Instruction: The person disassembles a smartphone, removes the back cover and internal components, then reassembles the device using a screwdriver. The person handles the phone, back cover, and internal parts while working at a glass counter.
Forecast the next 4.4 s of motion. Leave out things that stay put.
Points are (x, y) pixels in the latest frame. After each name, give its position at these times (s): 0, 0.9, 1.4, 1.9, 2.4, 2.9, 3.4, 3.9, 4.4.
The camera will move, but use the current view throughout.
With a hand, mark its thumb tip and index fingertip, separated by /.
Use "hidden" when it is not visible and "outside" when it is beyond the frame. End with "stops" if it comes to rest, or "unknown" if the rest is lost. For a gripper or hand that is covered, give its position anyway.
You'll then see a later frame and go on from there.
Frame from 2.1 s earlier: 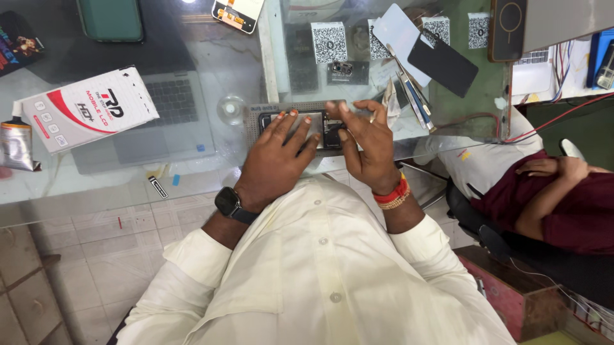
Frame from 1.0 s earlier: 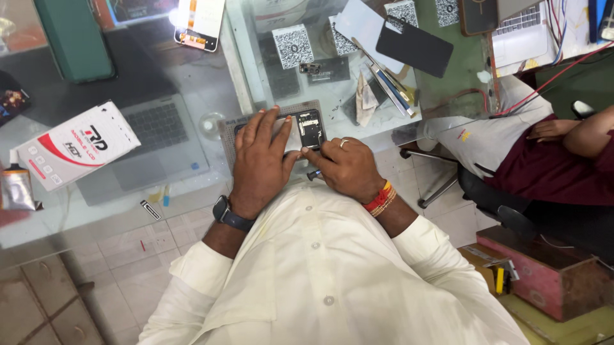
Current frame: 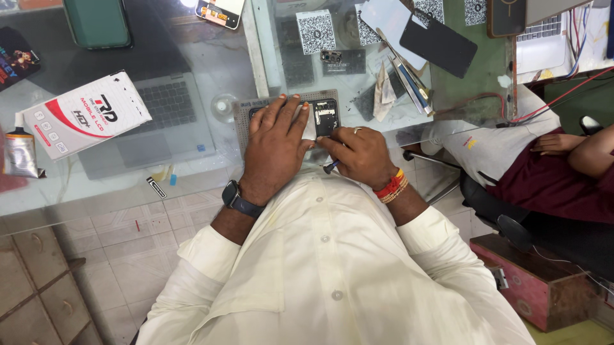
blue and black precision screwdriver: (331, 167) (315, 151) (317, 147) (329, 162) (332, 157) (343, 153) (318, 150) (368, 144) (376, 144)
left hand: (313, 145)/(307, 107) (309, 141)/(312, 109) (310, 143)/(313, 110) (312, 145)/(313, 110) (313, 145)/(313, 111) (315, 146)/(313, 111) (310, 143)/(312, 110) (313, 145)/(312, 112) (314, 143)/(316, 117)
right hand: (331, 150)/(320, 141) (321, 143)/(327, 133) (321, 145)/(329, 131) (332, 149)/(320, 142) (337, 144)/(322, 139) (325, 144)/(335, 139) (326, 141)/(323, 133) (369, 139)/(374, 136) (364, 130)/(370, 133)

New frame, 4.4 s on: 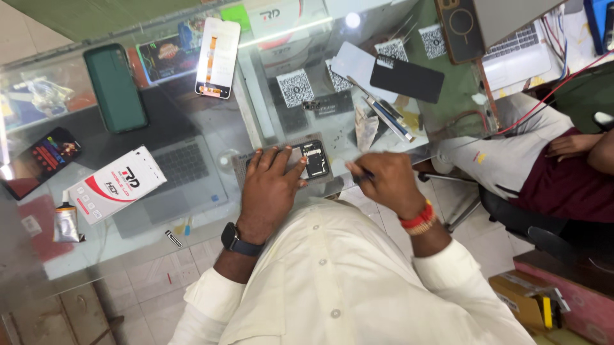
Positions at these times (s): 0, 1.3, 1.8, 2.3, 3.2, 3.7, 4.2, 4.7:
blue and black precision screwdriver: (363, 175) (341, 185) (333, 166) (334, 166) (352, 172) (374, 140) stops
small black camera lens cover: (313, 104) hidden (310, 150) (311, 149) (315, 149) (287, 129) (268, 125) (268, 125)
left hand: (306, 183)/(304, 160) (304, 177)/(299, 168) (295, 175)/(286, 166) (300, 167)/(296, 154) (307, 160)/(314, 146) (279, 138)/(283, 127) (308, 178)/(307, 157) (318, 193)/(316, 161)
right hand: (349, 165)/(355, 167) (324, 171)/(323, 166) (326, 153)/(317, 148) (332, 151)/(320, 143) (343, 155)/(343, 147) (365, 144)/(370, 133) (365, 145)/(395, 124) (368, 144)/(396, 122)

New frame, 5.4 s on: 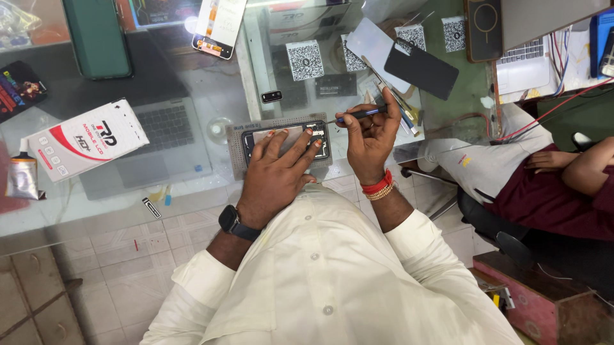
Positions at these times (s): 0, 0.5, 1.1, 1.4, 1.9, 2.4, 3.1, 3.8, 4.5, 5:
blue and black precision screwdriver: (359, 114) (356, 113) (358, 113) (356, 114) (328, 125) (332, 120) (330, 117) (337, 124) (330, 113) (372, 114)
left hand: (316, 181)/(318, 143) (318, 184)/(318, 144) (319, 185)/(319, 143) (319, 185)/(319, 143) (317, 184)/(317, 143) (316, 189)/(317, 141) (325, 188)/(323, 142) (297, 173)/(319, 146) (301, 169)/(319, 143) (296, 168)/(319, 144)
right hand: (348, 116)/(384, 88) (346, 115)/(381, 87) (348, 115)/(383, 87) (347, 117)/(381, 90) (328, 123)/(328, 102) (329, 123)/(332, 96) (329, 114)/(324, 95) (318, 123)/(327, 93) (320, 119)/(323, 90) (365, 118)/(403, 88)

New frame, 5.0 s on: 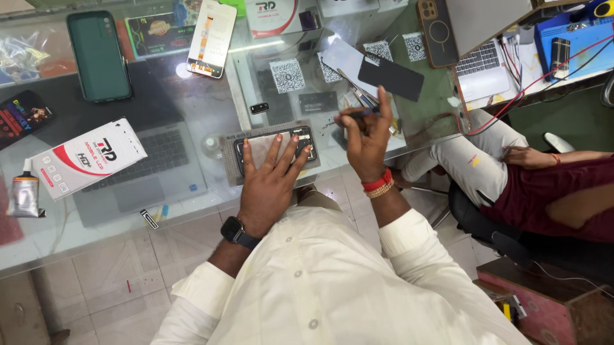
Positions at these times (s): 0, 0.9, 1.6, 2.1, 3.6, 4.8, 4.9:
blue and black precision screwdriver: (352, 115) (344, 124) (258, 110) (258, 111) (261, 110) (240, 113) (243, 112)
left hand: (288, 172)/(307, 147) (287, 175)/(307, 148) (297, 182)/(299, 158) (298, 178)/(299, 159) (300, 178)/(300, 159) (296, 172)/(304, 157) (297, 173)/(304, 159)
right hand: (346, 119)/(376, 89) (334, 127)/(357, 102) (246, 120)/(259, 73) (246, 116)/(260, 74) (246, 115)/(262, 73) (232, 132)/(215, 109) (231, 137)/(219, 108)

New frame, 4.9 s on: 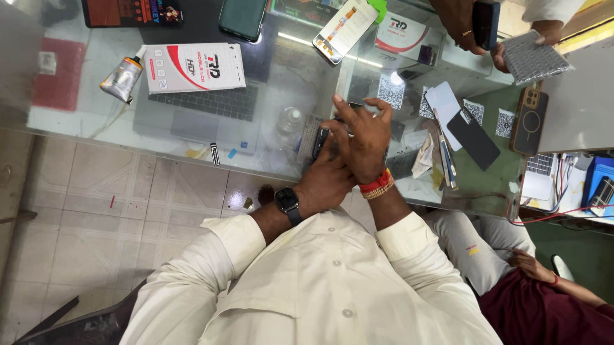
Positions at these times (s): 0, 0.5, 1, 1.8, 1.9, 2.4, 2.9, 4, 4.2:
blue and black precision screwdriver: (351, 106) (351, 110) (376, 120) (411, 135) (429, 149) (422, 152) (422, 155) (390, 137) (389, 137)
left hand: (352, 181)/(363, 172) (351, 179)/(366, 170) (351, 179)/(367, 167) (353, 182)/(378, 157) (352, 177)/(377, 151) (365, 199)/(377, 153) (358, 194)/(375, 152) (341, 162)/(351, 159) (341, 159)/(349, 158)
right hand: (326, 121)/(335, 92) (323, 120)/(333, 90) (329, 121)/(333, 91) (396, 142)/(436, 118) (416, 152)/(460, 132) (408, 156)/(443, 134) (410, 156)/(444, 138) (383, 143)/(414, 107) (379, 142)/(412, 106)

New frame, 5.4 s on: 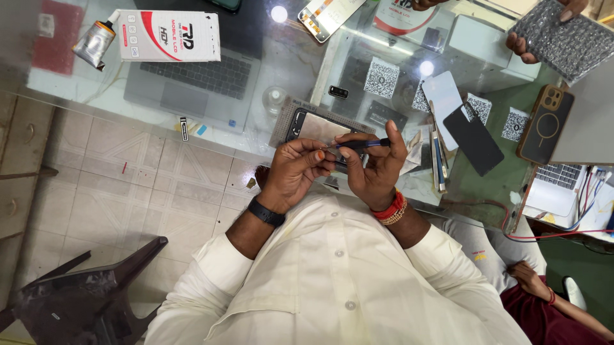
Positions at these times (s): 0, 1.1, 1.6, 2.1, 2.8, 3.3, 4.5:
blue and black precision screwdriver: (361, 144) (313, 130) hidden hidden hidden hidden (423, 153)
left hand: (319, 152)/(325, 145) (340, 204)/(343, 173) (340, 204)/(340, 178) (346, 195)/(340, 155) (333, 161)/(334, 151) (341, 160)/(337, 134) (333, 168)/(347, 139)
right hand: (346, 149)/(390, 121) (309, 136)/(317, 107) (306, 140)/(299, 118) (288, 153)/(288, 121) (294, 147)/(287, 124) (292, 150)/(277, 134) (413, 153)/(453, 139)

